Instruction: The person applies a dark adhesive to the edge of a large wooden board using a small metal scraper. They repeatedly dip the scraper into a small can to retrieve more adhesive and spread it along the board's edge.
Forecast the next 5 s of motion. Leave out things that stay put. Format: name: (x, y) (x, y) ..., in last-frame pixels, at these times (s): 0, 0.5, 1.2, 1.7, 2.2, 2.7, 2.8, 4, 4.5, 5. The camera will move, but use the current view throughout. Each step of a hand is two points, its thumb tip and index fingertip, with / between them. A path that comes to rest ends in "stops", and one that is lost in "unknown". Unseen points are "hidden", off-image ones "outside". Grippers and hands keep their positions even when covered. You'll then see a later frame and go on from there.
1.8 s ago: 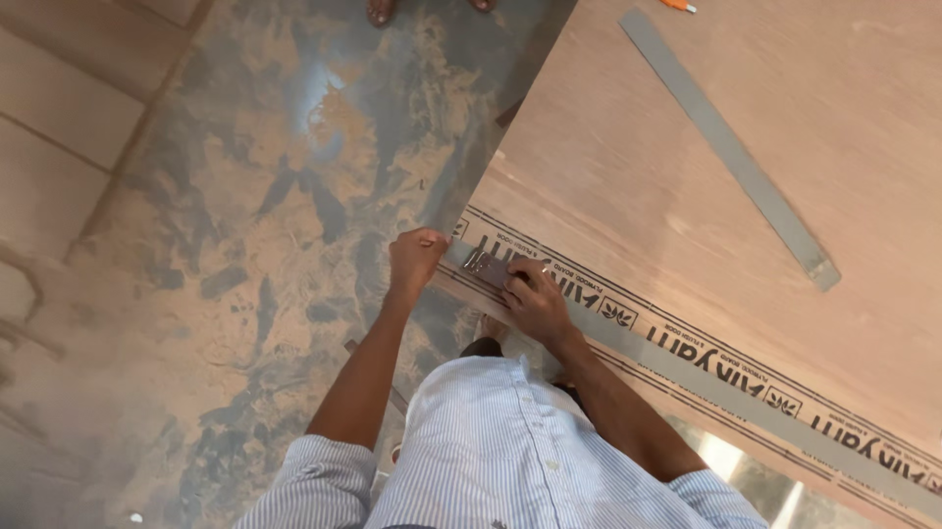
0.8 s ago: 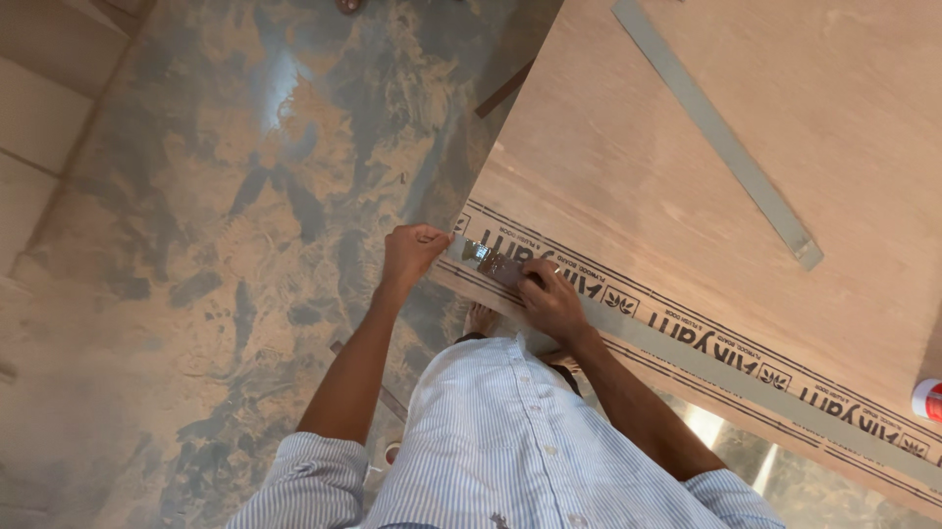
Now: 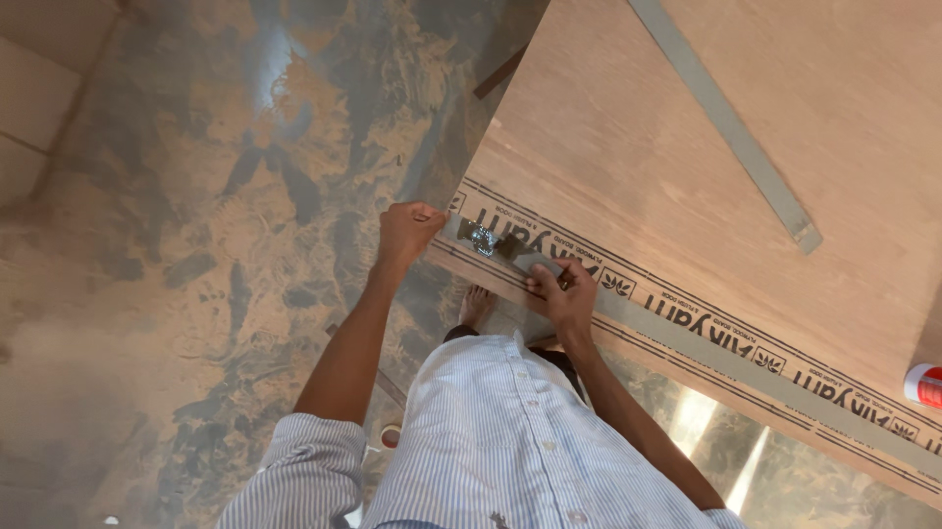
small flat metal scraper: (530, 260) (534, 262) (569, 287) (555, 282) (571, 295) (611, 326) (620, 332) (642, 342) (635, 295) (444, 258)
left hand: (446, 214)/(441, 219) (436, 205)/(432, 210) (426, 204)/(421, 209) (424, 204)/(416, 206) (429, 214)/(422, 220) (440, 233)/(432, 233) (442, 234)/(434, 235) (437, 231)/(429, 236) (424, 218)/(424, 221) (427, 230)/(420, 231)
right hand: (538, 266)/(541, 263) (539, 264)/(552, 260) (578, 292)/(593, 295) (580, 307)/(578, 301) (586, 323)/(583, 306) (619, 363)/(616, 344) (626, 364)/(626, 346) (657, 347)/(665, 347) (644, 309)/(647, 300) (472, 256)/(446, 256)

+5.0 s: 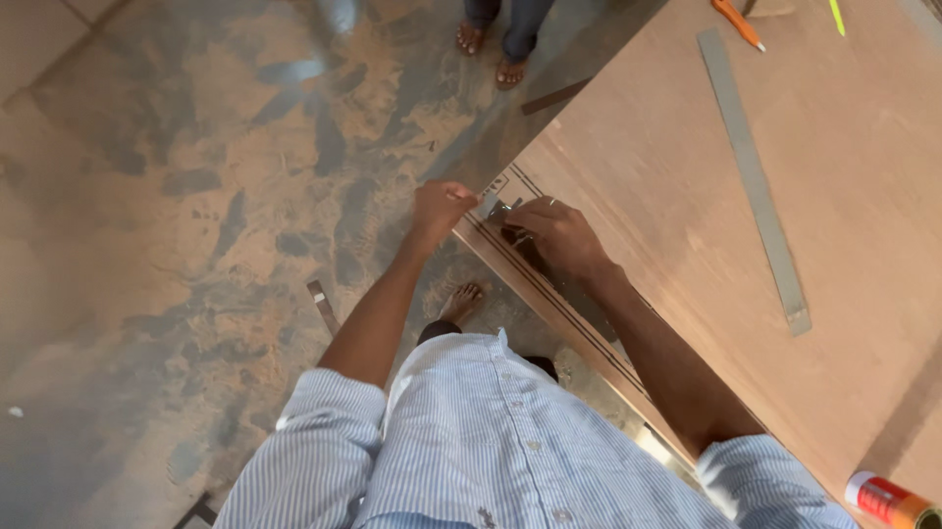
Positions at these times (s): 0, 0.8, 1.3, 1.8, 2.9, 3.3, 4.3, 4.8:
small flat metal scraper: (505, 217) (505, 241) (506, 245) (500, 241) (510, 252) (529, 261) (625, 357) (673, 401)
left hand: (479, 200)/(470, 201) (483, 214)/(471, 218) (485, 220)/(475, 223) (485, 222)/(476, 222) (485, 223)/(474, 225) (481, 215)/(472, 215) (501, 230)/(494, 226) (518, 245)/(506, 238)
right hand: (530, 224)/(508, 216) (533, 240)/(510, 237) (537, 246)/(513, 242) (522, 244)/(504, 239) (535, 254)/(511, 250) (556, 267)/(533, 263) (660, 362)/(630, 356) (710, 414)/(678, 404)

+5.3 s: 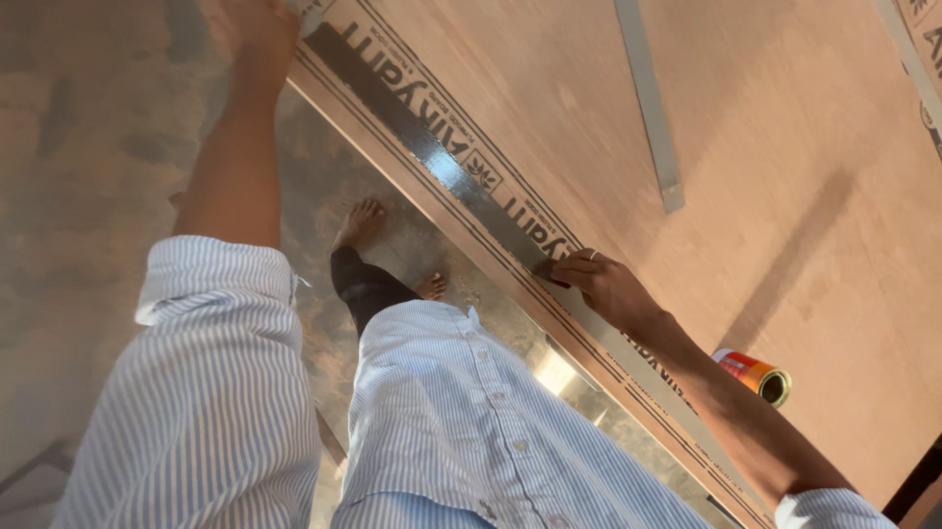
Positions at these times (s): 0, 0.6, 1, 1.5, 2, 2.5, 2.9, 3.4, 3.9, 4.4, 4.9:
small flat metal scraper: (551, 272) (572, 299) (549, 272) (579, 310) (587, 327) (597, 325) (634, 356) (613, 348) (574, 304) (594, 332) (597, 341)
left hand: outside (313, 23)/(297, 16) (320, 31)/(302, 18) (313, 43)/(294, 29) (325, 50)/(313, 45) (341, 67)/(318, 62) (365, 72)/(335, 65) (334, 86)/(317, 80) (315, 72)/(304, 69) (307, 72)/(294, 68) (310, 77)/(296, 73)
right hand: (586, 284)/(552, 273) (586, 327)/(577, 311) (583, 293)/(560, 273) (607, 324)/(580, 308) (608, 334)/(588, 326) (602, 338)/(599, 329) (633, 364)/(639, 356) (611, 350)/(606, 352) (571, 309)/(580, 303) (592, 337)/(588, 332) (598, 348)/(596, 344)

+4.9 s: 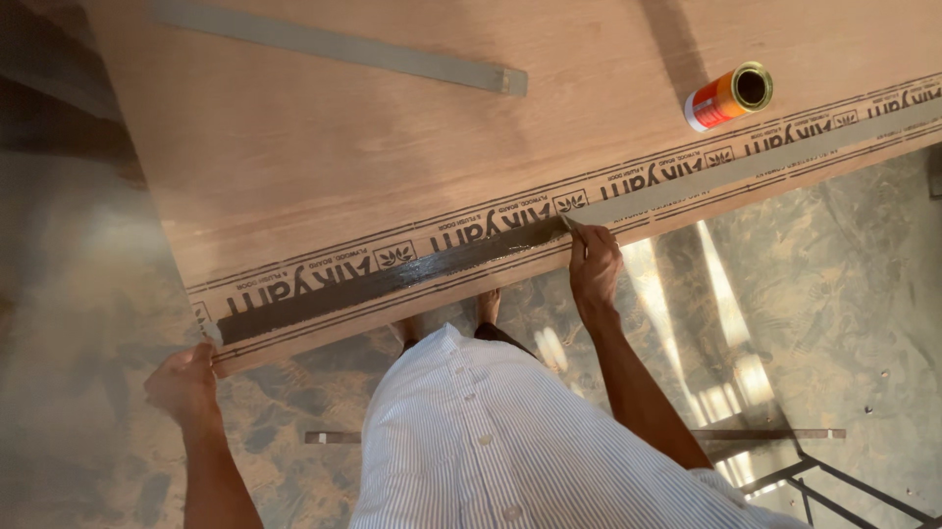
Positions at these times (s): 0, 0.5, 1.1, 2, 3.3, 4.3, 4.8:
small flat metal scraper: (570, 225) (548, 228) (474, 249) (484, 260) (310, 309) (228, 340) (189, 376)
left hand: (207, 342)/(199, 350) (204, 346)/(194, 350) (188, 350)/(191, 356) (175, 354)/(178, 363) (167, 355)/(172, 366) stops
right hand: (575, 229)/(572, 227) (545, 238)/(544, 229) (473, 258)/(474, 248) (483, 266)/(485, 259) (317, 321)/(313, 307) (239, 357)/(232, 347) (210, 372)/(198, 362)

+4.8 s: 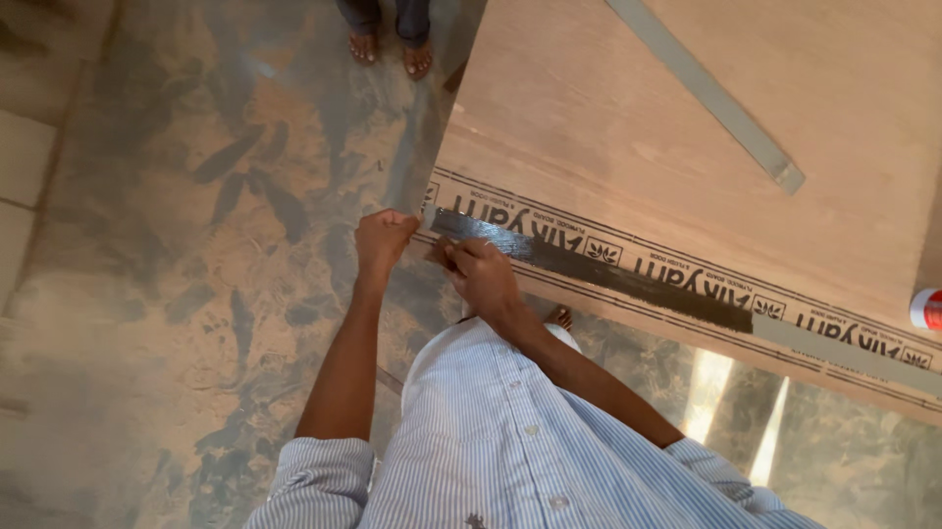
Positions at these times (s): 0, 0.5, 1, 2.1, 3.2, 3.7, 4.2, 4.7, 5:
small flat metal scraper: (442, 251) (441, 217) (455, 221) outside outside outside outside (907, 350) (924, 358)
left hand: (419, 217)/(413, 229) (405, 221)/(408, 228) (398, 231)/(407, 239) (580, 326)/(567, 328) (645, 362)/(629, 360) (653, 368)/(637, 366) (764, 365)/(742, 357) (775, 339)/(808, 294) (785, 336)/(808, 285)
right hand: (458, 260)/(456, 245) (444, 227)/(442, 210) (478, 231)/(466, 222) outside outside outside outside (929, 366)/(924, 357) outside

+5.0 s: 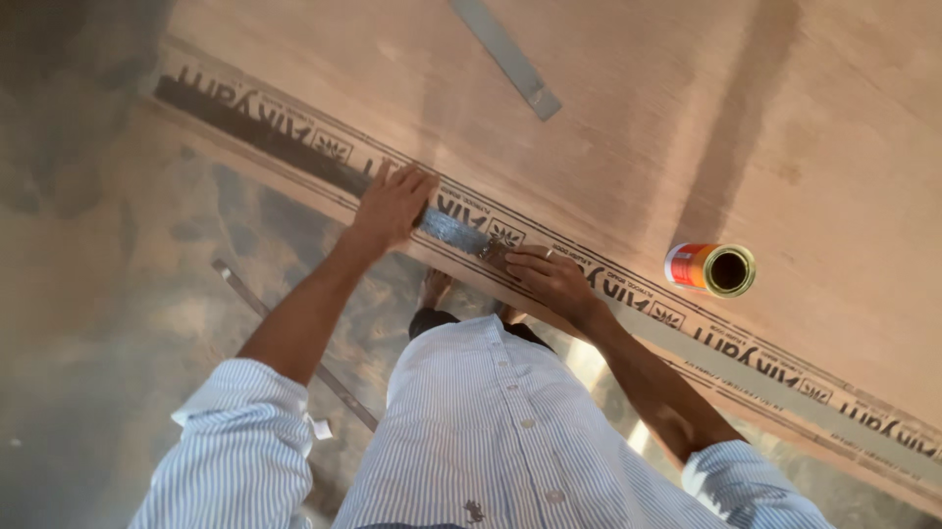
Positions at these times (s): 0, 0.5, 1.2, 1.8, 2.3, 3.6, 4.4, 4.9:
small flat metal scraper: (496, 254) (508, 260) (541, 274) (580, 286) (518, 255) (518, 262) (642, 322) (713, 360)
left hand: (405, 229)/(432, 178) (409, 227)/(432, 173) (403, 210)/(422, 176) (400, 208)/(421, 177) (396, 215)/(418, 182) (403, 196)/(405, 191) (422, 203)/(426, 194) (438, 205)/(440, 200)
right hand: (517, 279)/(510, 268) (534, 276)/(519, 266) (565, 295)/(556, 281) (584, 290)/(586, 297) (521, 240)/(513, 234) (534, 268)/(519, 260) (666, 330)/(640, 322) (747, 367)/(713, 359)

